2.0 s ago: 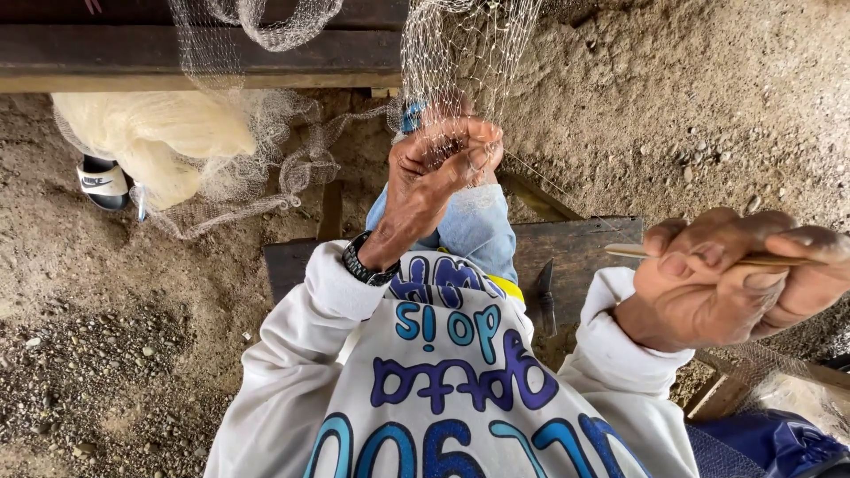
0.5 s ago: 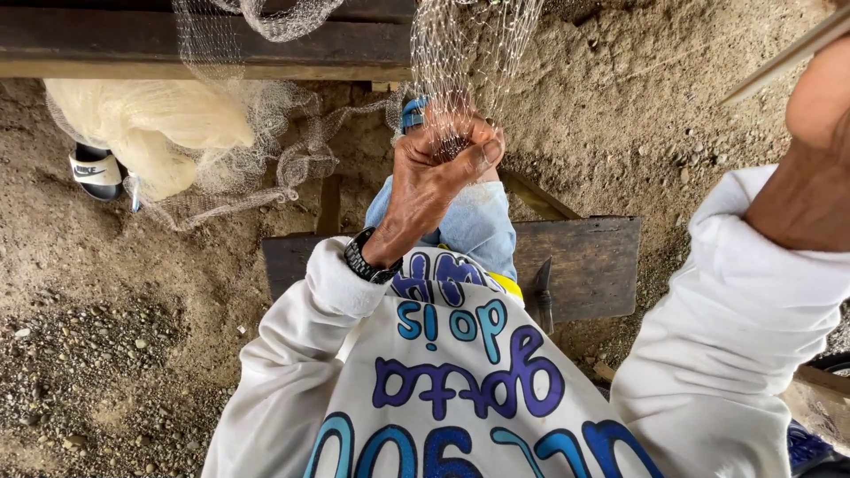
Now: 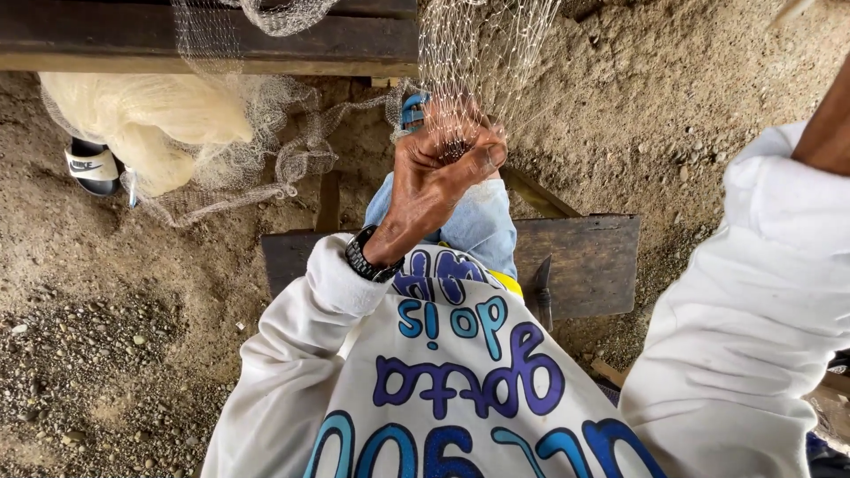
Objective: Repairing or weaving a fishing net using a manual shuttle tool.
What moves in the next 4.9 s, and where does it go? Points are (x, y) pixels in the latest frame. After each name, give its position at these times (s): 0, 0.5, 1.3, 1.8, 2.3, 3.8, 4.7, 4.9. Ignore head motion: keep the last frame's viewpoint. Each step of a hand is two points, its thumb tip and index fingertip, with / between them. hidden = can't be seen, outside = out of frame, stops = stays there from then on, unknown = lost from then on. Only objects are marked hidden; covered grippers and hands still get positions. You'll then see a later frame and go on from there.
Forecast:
white mesh fishing net: (478, 66) (461, 58) (478, 51) (490, 9) outside (609, 34) (633, 36) (666, 34)
small dark knife: (542, 289) (542, 289) (542, 289) (542, 289) (542, 289) (546, 281) (648, 227) (670, 189)
left hand: (490, 145)/(495, 147) (488, 142)/(487, 123) (496, 145)/(480, 149) (518, 120)/(493, 140) (509, 127)/(514, 127) (542, 81)/(574, 91) (571, 111)/(608, 114) (670, 153)/(679, 111)

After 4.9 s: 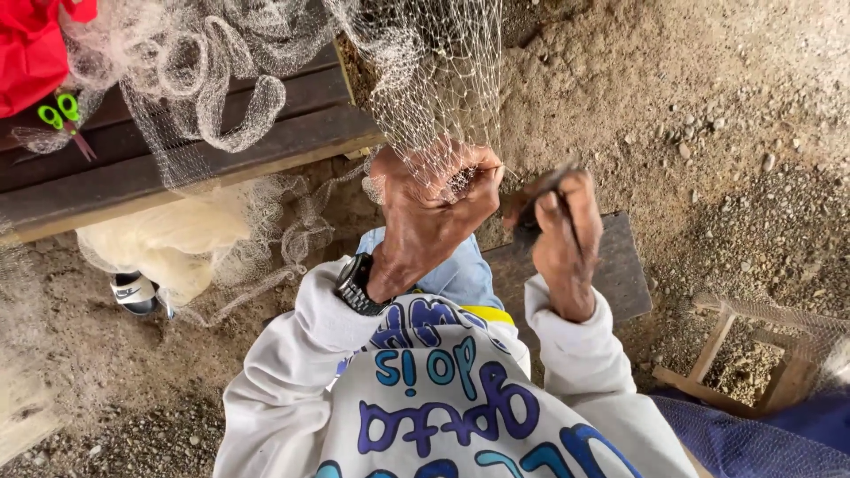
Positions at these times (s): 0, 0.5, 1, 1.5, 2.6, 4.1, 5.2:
white mesh fishing net: (441, 85) (441, 70) (444, 62) (445, 62) (445, 79) (320, 122) (198, 139)
small dark knife: (542, 197) (519, 149) (515, 149) (511, 158) (506, 174) hidden (484, 285)
left hand: (493, 174)/(484, 138) (495, 163)/(489, 135) (488, 159)/(491, 138) (494, 166)/(494, 149) (426, 194)/(480, 172) (357, 179)/(344, 206) (245, 194)/(252, 175)
right hand: (554, 192)/(531, 188) (509, 162)/(500, 152) (528, 144)/(506, 158) (520, 143)/(507, 169) (502, 160)/(500, 167) (440, 202)/(440, 173) (476, 194)/(456, 173)

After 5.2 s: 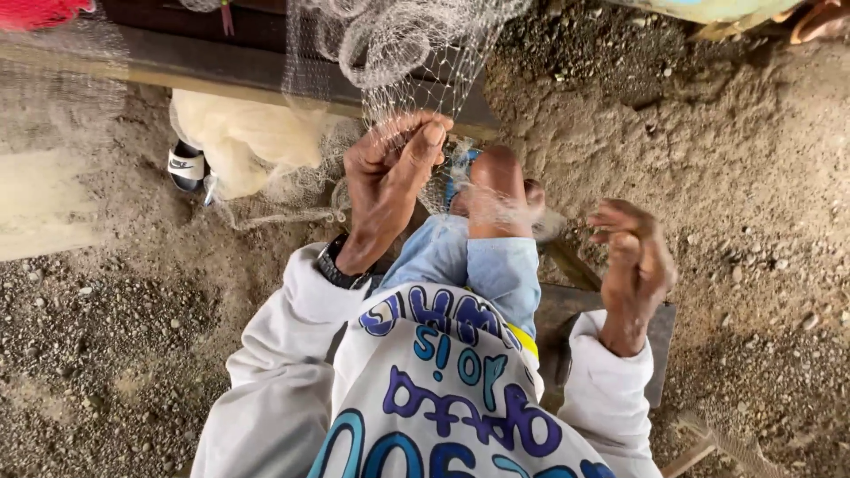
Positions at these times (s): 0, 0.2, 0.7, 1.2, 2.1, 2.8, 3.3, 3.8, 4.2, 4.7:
white mesh fishing net: (422, 66) (409, 54) (410, 37) (513, 54) (524, 76) (500, 66) (465, 63) (467, 64) (449, 51) (457, 54)
wooden netting shuttle: hidden hidden (658, 255) (633, 300) (635, 297) (618, 281) (603, 262) (592, 249) (560, 137) (577, 89)
left hand: (435, 136)/(442, 121) (414, 128)/(424, 109) (412, 125)/(427, 106) (487, 135)/(502, 116) (497, 154)/(513, 139) (462, 149)/(479, 145) (434, 141)/(447, 138) (434, 136)/(450, 133) (423, 131)/(439, 130) (431, 136)/(449, 136)
right hand: (628, 234)/(605, 205) (659, 255)/(645, 233) (691, 268)/(683, 255) (666, 311)/(659, 292) (674, 299)/(668, 285) (654, 278)/(645, 264) (639, 256)/(629, 242) (622, 238)/(613, 217) (577, 138)/(570, 132) (544, 89)/(533, 89)

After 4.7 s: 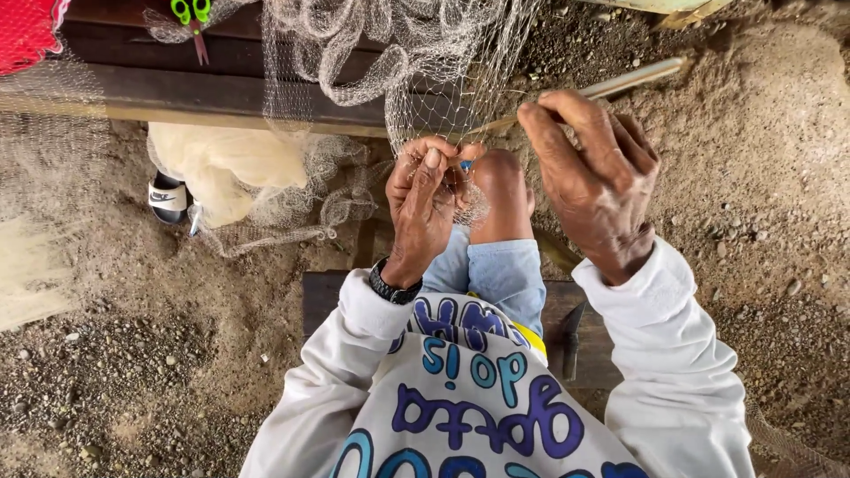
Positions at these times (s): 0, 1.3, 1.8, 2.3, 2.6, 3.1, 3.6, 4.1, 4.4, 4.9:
white mesh fishing net: (452, 77) (492, 88) (530, 96) (522, 97) (521, 95) (543, 110) (530, 115) (526, 116) stops
wooden netting shuttle: (571, 101) (559, 135) (585, 140) (560, 159) (631, 244) (719, 266) (647, 295) stops
left hand: (432, 158)/(450, 156) (467, 158)/(481, 151) (505, 167)/(521, 160) (498, 169)/(515, 163) (501, 171)/(519, 164) (516, 176)/(530, 176) (503, 188)/(518, 171) (508, 182)/(521, 177) (504, 187)/(515, 186) (500, 187)/(513, 190)
right hand: (538, 103)/(529, 104) (532, 214)/(529, 183) (561, 187)/(554, 179) (547, 218)/(546, 200) (636, 272)/(636, 279) (760, 290)/(794, 281) (673, 303)/(673, 285) (664, 297)/(661, 277) (665, 294)/(661, 275) (666, 291)/(654, 275)

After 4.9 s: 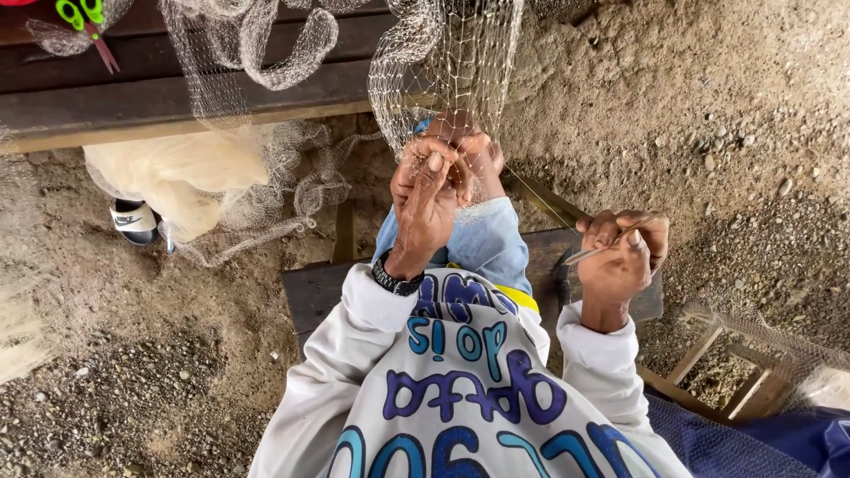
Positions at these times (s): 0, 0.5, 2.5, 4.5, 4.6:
white mesh fishing net: (446, 77) (443, 73) (371, 66) (429, 61) (426, 66)
left hand: (438, 160)/(453, 161) (437, 151)/(451, 138) (414, 153)/(409, 152) (375, 150)/(456, 144) (391, 149)/(443, 132)
right hand: (635, 235)/(620, 222) (600, 275)/(589, 266) (466, 155)/(453, 150) (505, 296)/(454, 292) (451, 292)/(441, 285)

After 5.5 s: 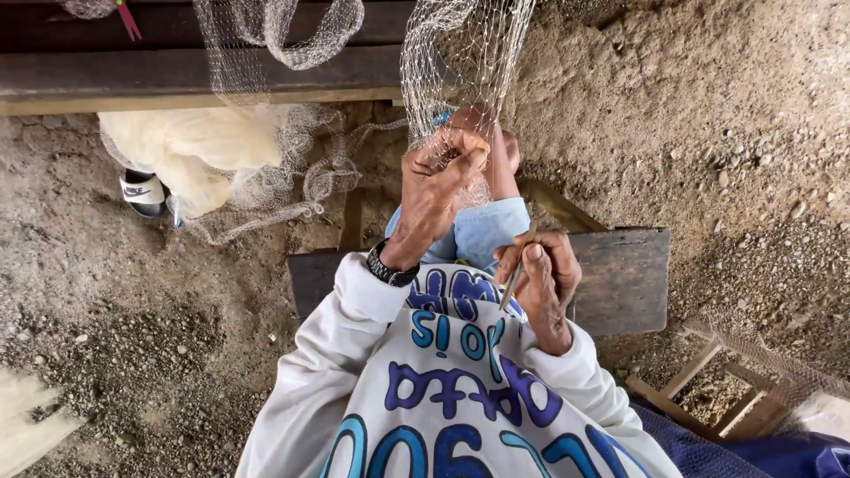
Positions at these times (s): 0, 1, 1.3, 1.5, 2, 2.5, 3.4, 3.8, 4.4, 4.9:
white mesh fishing net: (461, 69) (446, 49) (447, 50) (454, 50) (462, 54) (459, 57) (442, 66) (443, 70) (430, 62) (460, 82)
wooden netting shuttle: (518, 266) (512, 147) (526, 141) (524, 146) (522, 161) (520, 166) (520, 162) (511, 166) (612, 194) (644, 263)
left hand: (489, 160)/(484, 145) (483, 134)/(476, 126) (484, 133)/(481, 122) (486, 132)/(482, 127) (485, 143)/(494, 133) (478, 145)/(485, 144) (469, 156)/(472, 152) (477, 157)/(477, 151) (444, 148)/(459, 135) (468, 165)/(480, 161)
right hand: (536, 249)/(516, 241) (498, 103)/(471, 109) (508, 96)/(494, 111) (505, 99)/(490, 107) (507, 121)/(501, 139) (504, 124)/(499, 143) (501, 127)/(490, 129) (488, 127)/(477, 117) (643, 166)/(593, 164) (661, 273)/(647, 247)

